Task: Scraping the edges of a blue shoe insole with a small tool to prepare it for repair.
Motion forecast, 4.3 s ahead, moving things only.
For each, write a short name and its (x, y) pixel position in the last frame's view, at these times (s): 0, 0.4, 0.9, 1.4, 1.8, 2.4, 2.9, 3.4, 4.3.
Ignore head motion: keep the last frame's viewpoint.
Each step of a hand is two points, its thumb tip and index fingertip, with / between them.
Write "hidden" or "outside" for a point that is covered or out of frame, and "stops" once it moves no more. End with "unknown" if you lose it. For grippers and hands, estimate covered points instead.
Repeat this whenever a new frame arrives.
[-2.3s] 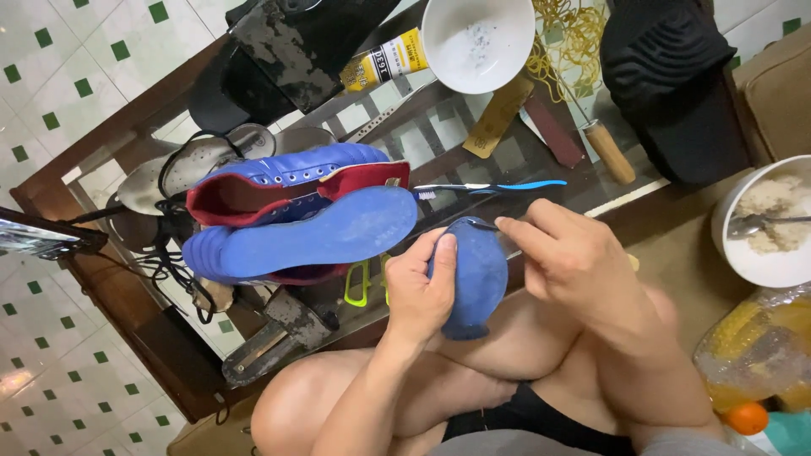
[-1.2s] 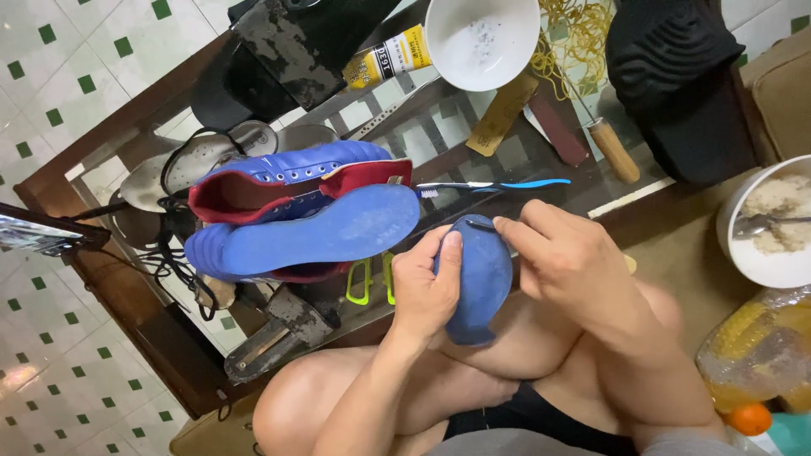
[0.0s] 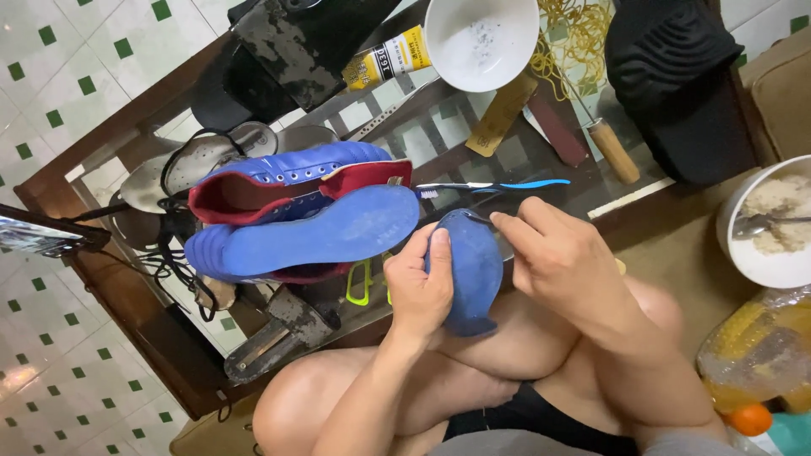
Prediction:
small metal scraping tool with pale handle: (485, 220) (482, 220) (486, 220) (487, 220) (485, 221) (482, 219) (487, 220) (484, 220) (507, 223)
right hand: (519, 234)/(493, 223) (514, 230)/(489, 224) (520, 228)/(494, 225) (523, 228)/(494, 224) (518, 229)/(492, 226) (513, 227)/(487, 224) (523, 227)/(497, 224) (519, 229)/(496, 226) (482, 219)/(481, 229)

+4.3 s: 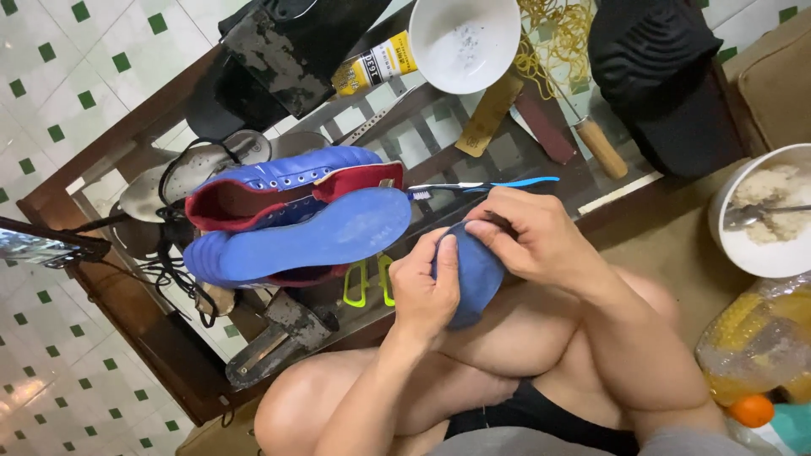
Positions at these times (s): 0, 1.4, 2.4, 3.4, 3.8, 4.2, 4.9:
blue shoe insole: (475, 274) (481, 276) (465, 267) stops
small metal scraping tool with pale handle: (498, 222) (518, 190) (479, 220) stops
left hand: (446, 238)/(461, 232) (452, 238)/(466, 233) (431, 231)/(443, 216) stops
right hand: (473, 219)/(473, 228) (499, 180)/(510, 203) (491, 218)/(495, 227) (501, 216)/(497, 228) (495, 219)/(491, 224) stops

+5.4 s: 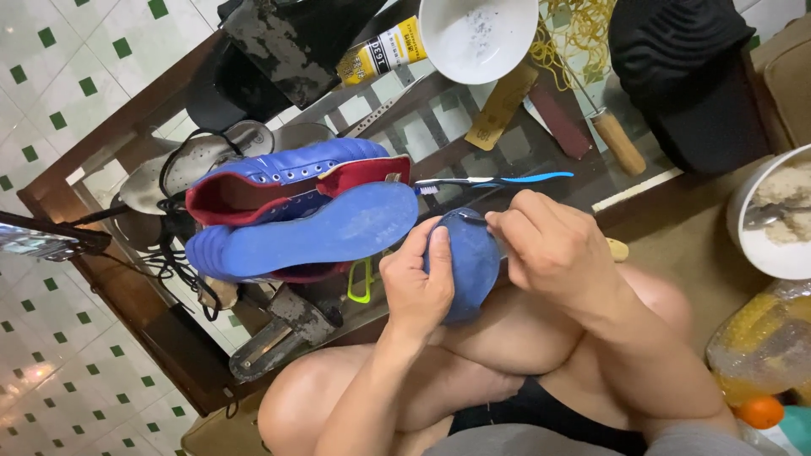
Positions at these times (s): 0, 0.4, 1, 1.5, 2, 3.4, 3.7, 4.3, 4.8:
small metal scraping tool with pale handle: (480, 222) (490, 221) (502, 242) (500, 230) (526, 194) (492, 221) stops
left hand: (437, 230)/(452, 218) (436, 231)/(450, 218) (454, 236)/(462, 217) (461, 237)/(471, 220) (449, 230)/(463, 218) stops
right hand: (502, 218)/(496, 226) (499, 221)/(496, 225) (472, 218)/(472, 216) (475, 209)/(485, 222) (494, 181)/(509, 210) (501, 215)/(510, 222) (511, 217)/(517, 225) (509, 209)/(509, 225) (512, 208)/(512, 224)

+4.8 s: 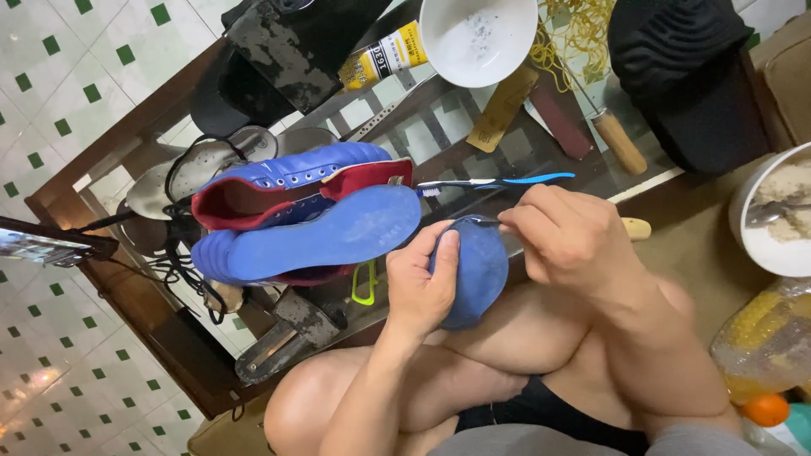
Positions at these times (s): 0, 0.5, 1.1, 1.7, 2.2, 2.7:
right hand: (510, 210)/(511, 225) (497, 213)/(504, 223) (516, 220)/(508, 220) (511, 218)/(493, 222) (520, 215)/(502, 222) (515, 214)/(500, 225)

